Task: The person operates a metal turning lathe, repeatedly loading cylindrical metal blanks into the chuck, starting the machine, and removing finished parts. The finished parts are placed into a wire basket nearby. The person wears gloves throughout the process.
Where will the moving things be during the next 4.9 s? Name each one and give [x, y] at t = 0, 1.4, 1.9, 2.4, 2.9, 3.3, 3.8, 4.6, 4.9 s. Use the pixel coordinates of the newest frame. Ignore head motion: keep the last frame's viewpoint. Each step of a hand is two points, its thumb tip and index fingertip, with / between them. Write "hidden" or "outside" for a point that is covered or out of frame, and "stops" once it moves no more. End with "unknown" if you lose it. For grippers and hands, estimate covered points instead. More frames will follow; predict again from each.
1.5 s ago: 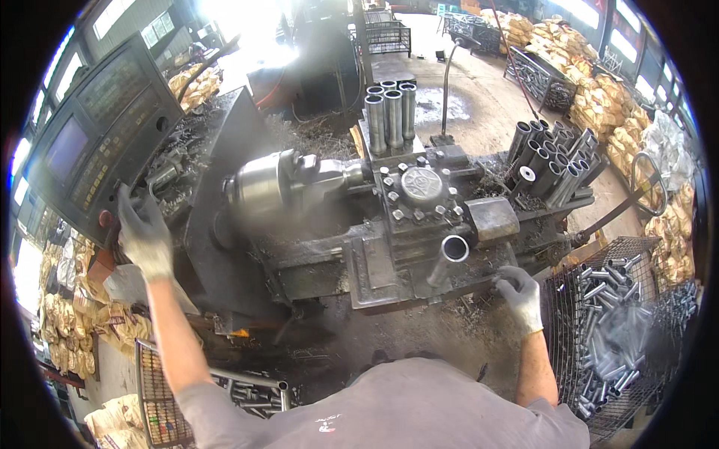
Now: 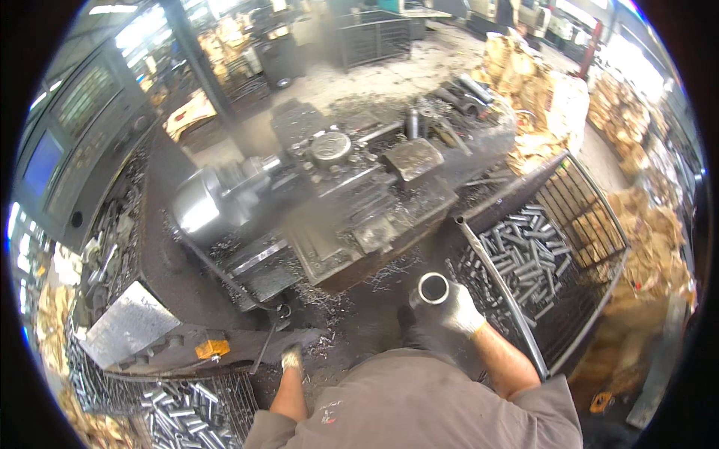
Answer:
steel tube: [428, 295] [368, 207] [368, 207] [368, 207] [368, 207] [368, 207] [368, 207] [260, 249] [222, 177]
steel tube: [267, 166] [267, 166] [261, 179] [282, 163] [257, 111] [320, 263] hidden hidden hidden
split metal clamping sleeve: hidden hidden hidden [275, 169] [249, 112] [315, 261] [315, 289] [273, 251] [230, 187]
lathe chuck: [213, 202] [206, 198] [210, 202] [214, 205] [205, 201] [205, 201] [205, 201] [205, 201] [198, 205]
left hand: [298, 345]/[299, 346] [224, 226]/[205, 221] [202, 179]/[186, 175] [201, 181]/[186, 173] [236, 186]/[215, 170] [314, 260]/[319, 256] [292, 272]/[311, 267] [255, 259]/[268, 244] [226, 214]/[198, 188]
right hand: [416, 307]/[422, 286] [284, 144]/[272, 131] [285, 182]/[282, 174] [311, 159]/[309, 149] [290, 137]/[282, 88] [342, 289]/[352, 263] [444, 236]/[451, 206] [290, 276]/[299, 254] [267, 197]/[251, 160]

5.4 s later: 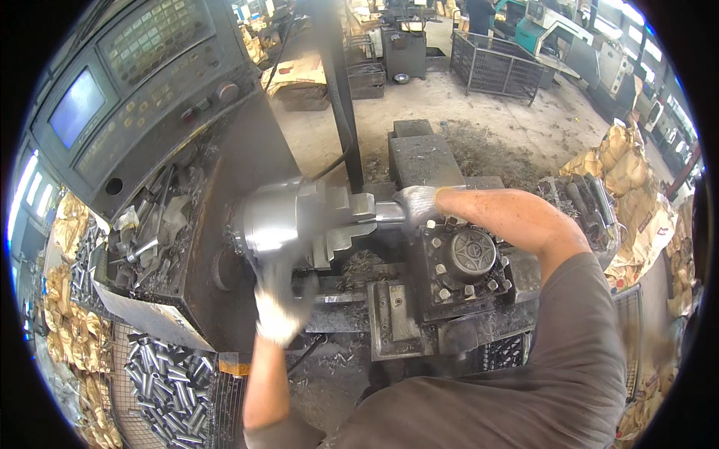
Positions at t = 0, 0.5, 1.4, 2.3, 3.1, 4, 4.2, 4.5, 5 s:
steel tube: [385, 212] [363, 212] [382, 215] hidden hidden hidden hidden hidden hidden
steel tube: hidden hidden hidden hidden hidden [182, 369] [171, 399] [201, 447] outside
steel tube: hidden hidden hidden hidden hidden hidden hidden [221, 352] outside
split metal clamping sleeve: [371, 212] [352, 215] [363, 220] hidden hidden hidden hidden hidden hidden
left hand: [309, 275]/[300, 247] [231, 379]/[242, 384] [204, 158]/[177, 124] outside outside [198, 404]/[213, 398] [189, 399]/[197, 391] [221, 448]/[230, 444] outside
right hand: [411, 236]/[404, 209] [388, 231]/[381, 209] [454, 350]/[449, 334] outside outside [199, 367]/[202, 365] [189, 393]/[188, 392] [214, 340]/[221, 334] outside

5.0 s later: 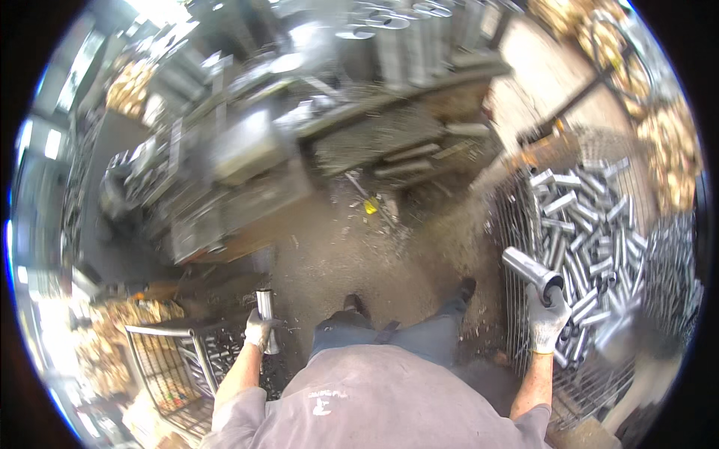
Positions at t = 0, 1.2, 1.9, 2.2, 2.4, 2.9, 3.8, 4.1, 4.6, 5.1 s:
steel tube: hidden [140, 161] [142, 159] [136, 155] [136, 155] [150, 154] [102, 254] [166, 254] [175, 227] [170, 222]
steel tube: [267, 320] [141, 219] [141, 219] [141, 219] [141, 219] [141, 219] [141, 219] [141, 219] [141, 219] [142, 242]
steel tube: [531, 272] [181, 76] stops
split metal clamping sleeve: hidden hidden hidden hidden hidden [147, 159] [105, 253] [179, 255] [161, 245] [147, 257]
lathe chuck: [133, 180] [133, 180] [133, 186] [132, 186] [121, 184] [119, 191] stops
left hand: [276, 324]/[265, 311] [146, 223]/[126, 204] [131, 187]/[123, 160] [125, 179]/[118, 157] [127, 178]/[108, 160] [124, 185]/[109, 169] [119, 260]/[121, 226] [181, 240]/[196, 240] [168, 247]/[167, 234] [137, 242]/[150, 229]
right hand: [533, 287]/[541, 291] [159, 116]/[167, 99] [156, 174]/[158, 168] [118, 84]/[122, 76] [145, 126]/[144, 118] [172, 159]/[180, 147] [137, 259]/[128, 225] [194, 277]/[213, 265] [202, 244]/[205, 228] [201, 262]/[198, 249]

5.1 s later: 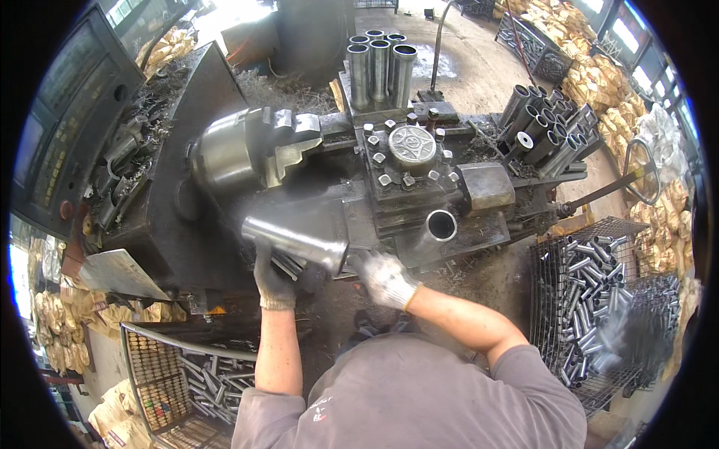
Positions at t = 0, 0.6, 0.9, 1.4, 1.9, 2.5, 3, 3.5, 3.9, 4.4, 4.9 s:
steel tube: [433, 233] [433, 233] [433, 233] [433, 233] [433, 233] [433, 233] [433, 233] [429, 238] [350, 387] outside outside
steel tube: [295, 244] [341, 252] [298, 141] [330, 133] [323, 127] [335, 131] [335, 131] [335, 131] hidden hidden hidden
split metal clamping sleeve: [286, 266] [332, 241] [286, 139] [317, 133] [309, 128] [315, 134] hidden hidden hidden hidden hidden
left hand: [259, 239]/[277, 226] [305, 237]/[330, 226] [309, 208]/[304, 201] [260, 322]/[260, 321] [206, 329]/[218, 332] [133, 249]/[110, 241] [132, 203]/[111, 190] [361, 367]/[354, 365] [373, 434]/[365, 432] outside [541, 441]/[546, 434]
right hand: [361, 283]/[358, 267] [326, 282]/[342, 257] [348, 166]/[322, 120] [353, 155]/[346, 136] [334, 146]/[334, 134] [470, 120]/[466, 104] [512, 220]/[511, 206] [428, 260]/[424, 222] [357, 385]/[357, 376] outside outside

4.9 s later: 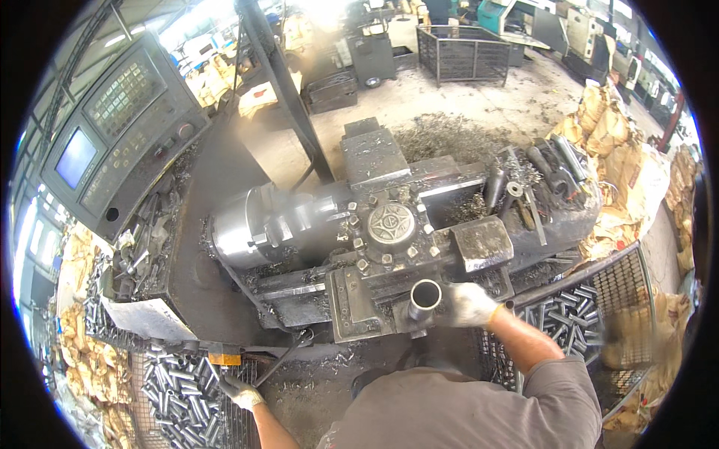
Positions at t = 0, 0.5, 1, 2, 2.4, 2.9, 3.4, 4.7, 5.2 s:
steel tube: [330, 207] [330, 207] [330, 207] [374, 171] [366, 171] [355, 337] [334, 323] hidden hidden
steel tube: [422, 305] [420, 301] [420, 301] [420, 301] [420, 301] [420, 301] [420, 301] [303, 334] [275, 264]
split metal clamping sleeve: hidden hidden [322, 208] [368, 173] [363, 162] [362, 324] [347, 323] [358, 292] [284, 260]
left hand: [224, 378]/[221, 377] [253, 345]/[252, 341] [264, 235]/[247, 196] [256, 225]/[238, 197] [273, 218]/[273, 188] [238, 145]/[241, 138] [346, 315]/[351, 302] [299, 309]/[319, 314] [256, 291]/[268, 258]
right hand: [430, 318]/[433, 292] [357, 226]/[355, 215] [399, 164]/[407, 159] [395, 190]/[405, 177] [387, 225]/[396, 196] [363, 370]/[380, 339] [351, 354]/[376, 320] [363, 315]/[367, 297] [294, 298]/[293, 254]

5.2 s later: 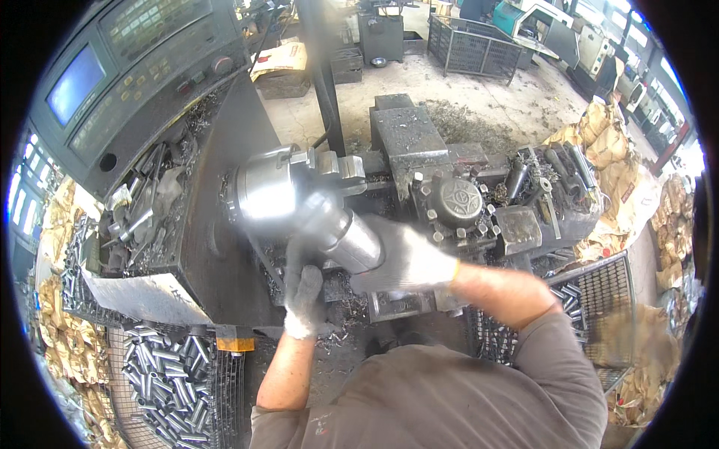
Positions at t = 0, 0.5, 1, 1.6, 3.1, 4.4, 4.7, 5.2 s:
steel tube: [343, 233] [384, 175] [370, 180] [365, 177] hidden hidden hidden hidden
split metal clamping sleeve: [339, 230] [373, 177] [361, 182] [350, 183] hidden hidden hidden hidden
left hand: [307, 266]/[314, 227] [280, 348]/[283, 344] [224, 366]/[239, 360] [232, 361]/[224, 360] outside outside outside outside/[459, 444]
right hand: [357, 275]/[349, 224] [409, 189]/[401, 173] [393, 194]/[393, 178] [403, 181]/[395, 158] outside outside unknown

